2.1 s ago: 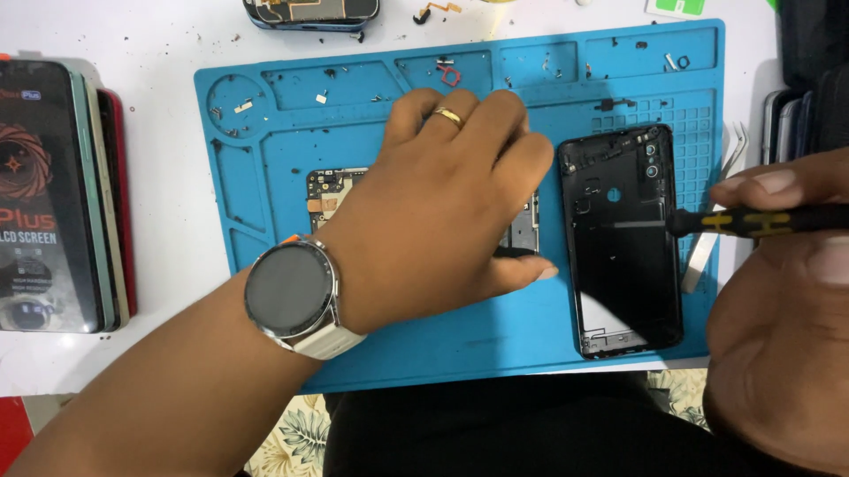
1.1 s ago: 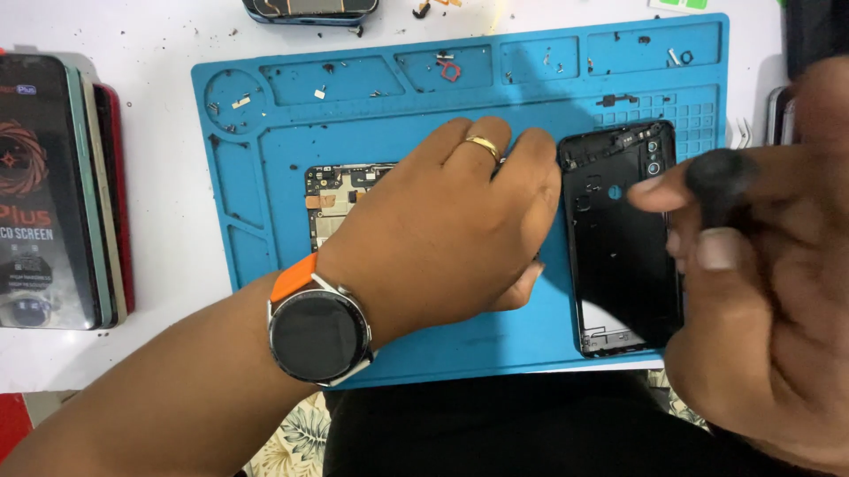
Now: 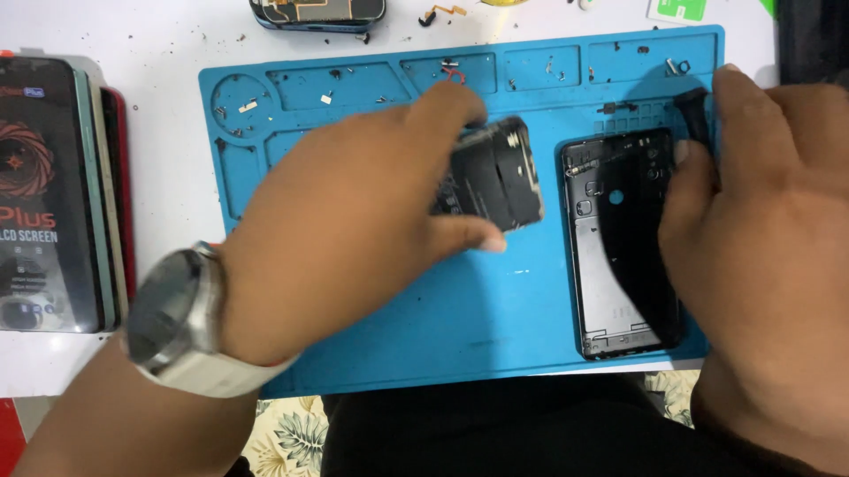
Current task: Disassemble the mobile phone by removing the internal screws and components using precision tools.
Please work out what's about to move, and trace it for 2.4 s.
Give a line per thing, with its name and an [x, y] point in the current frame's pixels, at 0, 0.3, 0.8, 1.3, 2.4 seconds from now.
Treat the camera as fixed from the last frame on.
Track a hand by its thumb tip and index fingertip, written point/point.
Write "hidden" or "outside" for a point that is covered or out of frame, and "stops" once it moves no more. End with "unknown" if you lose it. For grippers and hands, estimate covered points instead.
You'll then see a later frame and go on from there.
opened phone chassis: [464, 183] [484, 256] [486, 308] [494, 295] [493, 156]
black and yellow screwdriver: [695, 126] [676, 175] stops
black plastic speaker module: [517, 172] [556, 167] [559, 206] [574, 213] [624, 202]
black phone battery: [464, 186] [489, 250] [502, 294] [511, 279] [493, 143]
left hand: [492, 246]/[457, 155] [533, 234]/[495, 190] [536, 249]/[494, 236] [544, 228]/[491, 228] [487, 99]/[488, 75]
right hand: [699, 144]/[727, 73] [620, 233]/[656, 117] [581, 245]/[582, 164] [619, 221]/[593, 165] [719, 135]/[717, 108]

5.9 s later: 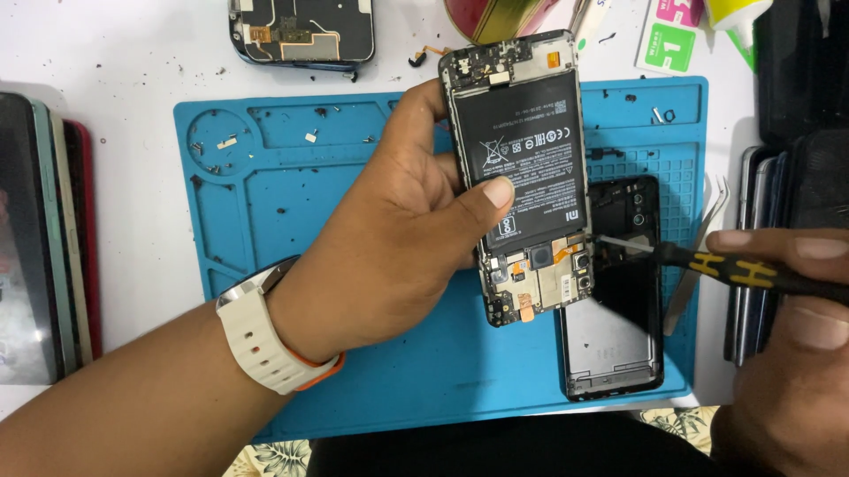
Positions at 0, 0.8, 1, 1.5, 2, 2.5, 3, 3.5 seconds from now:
opened phone chassis: [519, 178] [521, 186] [519, 196] [533, 206] [519, 191] stops
black and yellow screwdriver: [736, 270] [726, 297] [686, 284] [675, 288] [670, 278] [720, 313] [693, 278] [719, 299]
small charging circuit board: [484, 62] [490, 67] [489, 79] [513, 89] [489, 71] stops
black phone battery: [520, 162] [524, 170] [522, 180] [535, 193] [520, 175] stops
left hand: [508, 190]/[504, 94] [510, 192]/[509, 98] [510, 191]/[510, 108] [524, 202]/[531, 118] [507, 186]/[513, 105] stops
right hand: [817, 286]/[762, 246] [760, 323]/[760, 260] [787, 330]/[722, 287] [785, 358]/[716, 291] [760, 369]/[725, 302] [729, 357]/[774, 297] [773, 340]/[774, 296] [749, 344]/[767, 284]

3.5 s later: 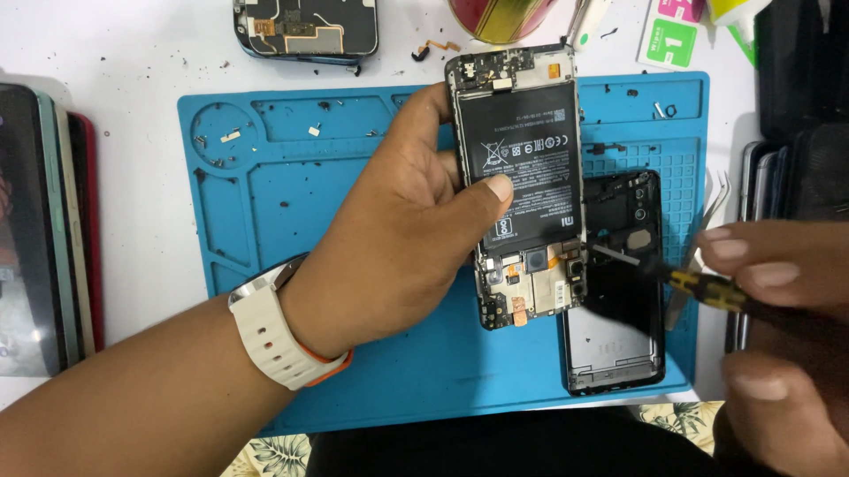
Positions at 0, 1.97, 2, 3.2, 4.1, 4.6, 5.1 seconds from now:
opened phone chassis: [519, 186] [544, 197] [545, 200] [592, 259] [581, 272] [578, 315] [579, 318]
black and yellow screwdriver: [719, 293] [718, 351] [705, 354] hidden [657, 371] [726, 326] [744, 333]
small charging circuit board: [490, 66] [513, 68] [515, 70] [615, 146] [595, 163] [624, 216] [624, 215]
black phone battery: [521, 170] [547, 178] [548, 181] [608, 240] [592, 257] [589, 304] [589, 307]
left hand: [511, 180]/[515, 100] [527, 224]/[510, 120] [529, 230]/[511, 124] [543, 311]/[593, 193] [562, 297]/[577, 203] [575, 330]/[596, 243] [575, 328]/[596, 249]
right hand: [749, 337]/[766, 277] [666, 341]/[729, 244] [650, 343]/[693, 247] [574, 338]/[552, 350] [610, 341]/[607, 288] [641, 270]/[652, 230] [635, 269]/[645, 230]

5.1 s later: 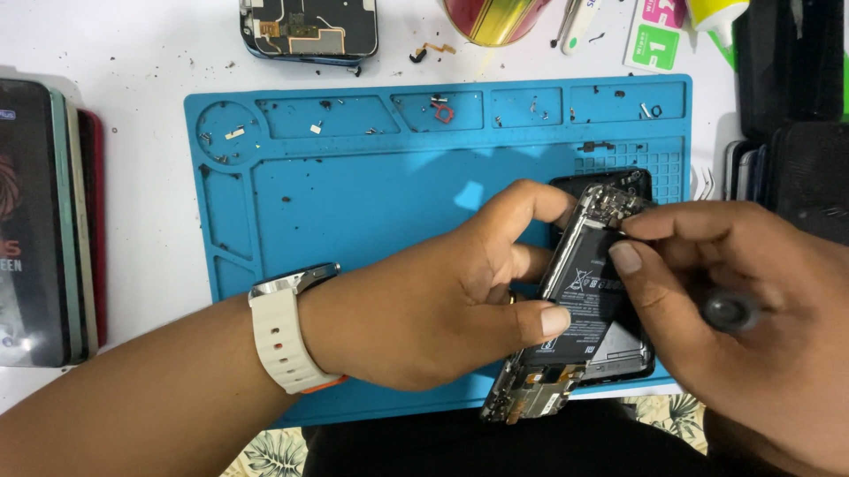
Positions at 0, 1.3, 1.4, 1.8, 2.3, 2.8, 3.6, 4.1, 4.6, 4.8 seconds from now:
opened phone chassis: [572, 302] [538, 256] [537, 255] [538, 264] [523, 313] [503, 336] [499, 338] [499, 338] [505, 326] [507, 313]
black and yellow screwdriver: [724, 311] [672, 173] stops
curved metal tweezers: [704, 186] [704, 186] [704, 186] [701, 269] [662, 202] [600, 241] [604, 224] [614, 221] hidden [666, 211]
small charging circuit board: [613, 204] [550, 142] [551, 141] [560, 157] [584, 217] [589, 258] [586, 263] [586, 265] [586, 243] [577, 217]
black phone battery: [581, 291] [545, 240] [546, 239] [546, 254] [543, 303] [520, 329] [517, 330] [517, 331] [523, 318] [524, 303]
left hand: [568, 308]/[587, 239] [537, 230]/[533, 181] [537, 230]/[530, 180] [539, 230]/[529, 186] [551, 271]/[555, 226] [543, 287]/[576, 272] [541, 293]/[574, 284] [544, 295]/[572, 288] [542, 279]/[568, 266] [538, 256]/[545, 251]
right hand: [625, 260]/[635, 223] [743, 162]/[769, 118] [715, 171]/[737, 150] [717, 191]/[737, 158] [670, 228]/[664, 173] [641, 256]/[618, 233] [653, 267]/[593, 240] [637, 271]/[600, 233] [664, 216]/[636, 193] [666, 241]/[656, 200]

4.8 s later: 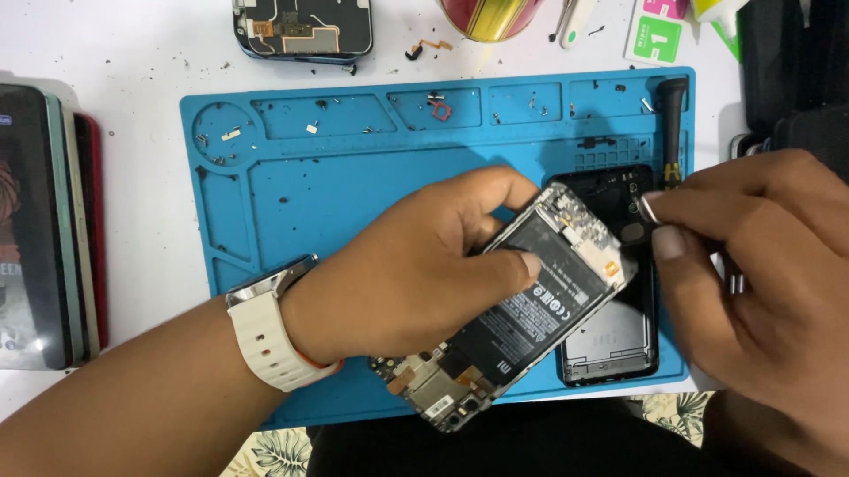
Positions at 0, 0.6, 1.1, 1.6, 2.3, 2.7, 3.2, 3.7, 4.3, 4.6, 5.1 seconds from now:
opened phone chassis: [504, 313] [496, 307] [488, 330] [493, 333] [490, 330] [495, 312] [516, 246] [518, 224] [530, 225] [551, 253] [565, 279]
curved metal tweezers: [650, 212] [615, 243] [617, 278] [613, 264] [631, 231] [628, 216] [629, 219] [649, 231] [639, 233] [693, 229] [768, 224]
small charging circuit board: [574, 215] [567, 206] [572, 237] [579, 239] [603, 224] [605, 203] [614, 202] [608, 210] stops
black phone battery: [521, 302] [514, 294] [508, 317] [514, 320] [510, 316] [512, 298] [523, 229] [520, 206] [529, 206] [555, 247] [573, 275]
left hand: [535, 255]/[542, 249] [531, 250]/[559, 234] [530, 267]/[567, 261] [532, 271]/[570, 264] [531, 272]/[569, 261] [528, 247]/[553, 235] [510, 187]/[522, 159] [504, 181]/[505, 145] [512, 195]/[511, 141] [539, 246]/[559, 174] [562, 266]/[601, 208]
right hand: [667, 238]/[656, 196] [636, 259]/[630, 240] [652, 291]/[615, 269] [635, 282]/[615, 250] [665, 248]/[631, 237] [660, 228]/[634, 209] [635, 239]/[630, 199] [631, 246]/[634, 198] [669, 233]/[645, 172] unknown

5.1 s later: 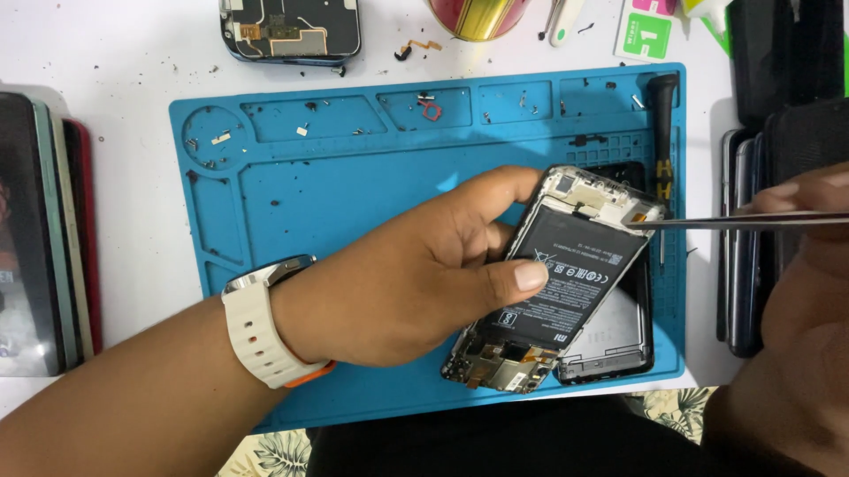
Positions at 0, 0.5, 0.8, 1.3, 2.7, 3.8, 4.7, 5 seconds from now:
opened phone chassis: [552, 280] [549, 306] [544, 317] [540, 265] [520, 220] [522, 231] [488, 153] [490, 161]
curved metal tweezers: [756, 221] [744, 216] [740, 211] [743, 201] [786, 213] [736, 229] [734, 278] hidden
black phone battery: [560, 276] [558, 306] [557, 315] [565, 263] hidden [596, 273] [741, 147] [750, 169]
left hand: [546, 267]/[589, 208] [547, 279]/[580, 193] [549, 282]/[602, 217] [525, 233]/[565, 170] [512, 194]/[515, 130] [531, 278]/[512, 119] [481, 218]/[469, 69] [478, 224]/[482, 72]
right hand: outside/[793, 189] [821, 185]/[747, 190] [808, 166]/[778, 127] [767, 187]/[776, 97] outside [675, 251]/[690, 189] [734, 217]/[730, 217] [715, 205]/[723, 176]

